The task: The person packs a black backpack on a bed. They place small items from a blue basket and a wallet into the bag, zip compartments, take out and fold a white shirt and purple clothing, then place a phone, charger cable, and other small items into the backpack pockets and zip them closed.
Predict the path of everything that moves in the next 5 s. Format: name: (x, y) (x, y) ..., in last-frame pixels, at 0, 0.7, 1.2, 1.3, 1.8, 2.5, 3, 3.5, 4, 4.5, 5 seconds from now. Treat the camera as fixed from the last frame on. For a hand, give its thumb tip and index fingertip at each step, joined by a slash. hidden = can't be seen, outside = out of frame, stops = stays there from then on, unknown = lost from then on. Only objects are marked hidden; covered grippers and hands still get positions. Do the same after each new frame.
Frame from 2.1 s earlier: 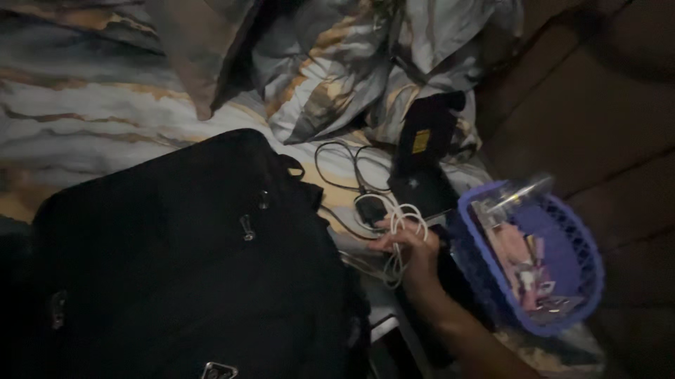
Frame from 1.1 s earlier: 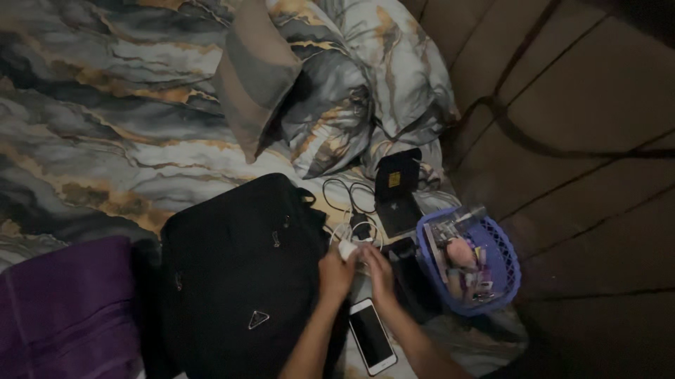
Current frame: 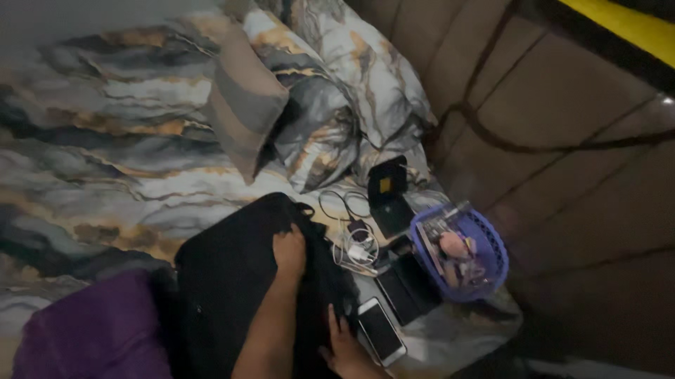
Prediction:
black backpack: (258, 290) (264, 302) (267, 307) (267, 306) (290, 298) (273, 301) (276, 299) (277, 301) (277, 304) (281, 295) (276, 295)
left hand: (295, 240)/(290, 229) (298, 240)/(297, 239) (325, 336)/(331, 330) (310, 362)/(316, 352) (253, 366)/(245, 361) (182, 284)/(178, 273) (201, 282)/(159, 275) (202, 327)/(193, 313) (209, 309)/(203, 300) (198, 279)/(193, 287) (286, 259)/(264, 243)
right hand: (320, 354)/(336, 308) (324, 361)/(336, 316) (336, 334)/(347, 309) (335, 331)/(345, 307) (329, 365)/(341, 326) (278, 305)/(297, 306) (239, 236)/(228, 255) (240, 231)/(236, 242) (255, 238)/(250, 248) (250, 216)/(248, 227) (242, 222)/(240, 226)

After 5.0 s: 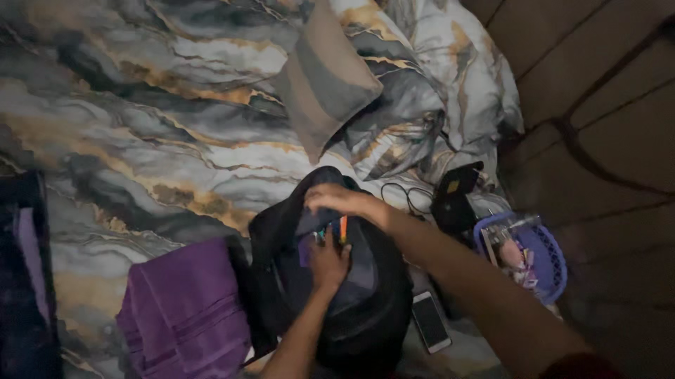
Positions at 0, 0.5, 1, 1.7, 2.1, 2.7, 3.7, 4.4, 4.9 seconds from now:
blue spray can with black cap: hidden (338, 260) (415, 267) (509, 276) (495, 279) (502, 270) stops
purple comb: (306, 251) hidden hidden hidden hidden hidden hidden (373, 300) (499, 284)
left hand: (348, 245)/(328, 225) (346, 279)/(345, 276) (449, 326)/(436, 286) (548, 319)/(542, 298) (487, 317)/(482, 293) (349, 329)/(342, 324) (333, 253)/(323, 242) (378, 331)/(382, 318) (514, 332)/(507, 306)
right hand: (313, 205)/(307, 206) (351, 237)/(344, 225) (444, 303)/(442, 284) (553, 302)/(568, 284) (533, 303)/(543, 290) (399, 329)/(393, 322) (335, 235)/(336, 232) (388, 296)/(390, 280) (520, 328)/(519, 313)

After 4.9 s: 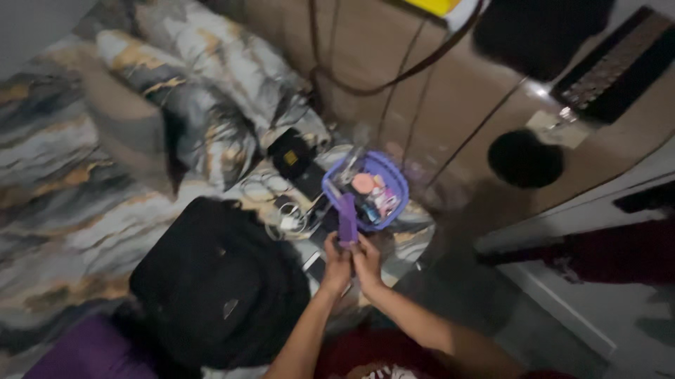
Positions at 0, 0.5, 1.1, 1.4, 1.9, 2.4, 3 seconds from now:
black backpack: (216, 284) (216, 284) (216, 284) (221, 298) (202, 287) (209, 292) (202, 286)
purple comb: (347, 220) (352, 196) stops
small white container: hidden hidden hidden hidden (173, 278) (207, 292) (242, 307)
left hand: (348, 250)/(339, 234) (381, 235)/(360, 217) (329, 257)/(314, 240) (247, 328)/(250, 327) (166, 287)/(152, 281) (205, 275)/(192, 273) (238, 304)/(242, 297)
right hand: (353, 245)/(352, 234) (366, 197)/(365, 191) (325, 239)/(320, 231) (282, 302)/(273, 301) (183, 248)/(194, 249) (181, 253)/(179, 255) (235, 282)/(246, 270)

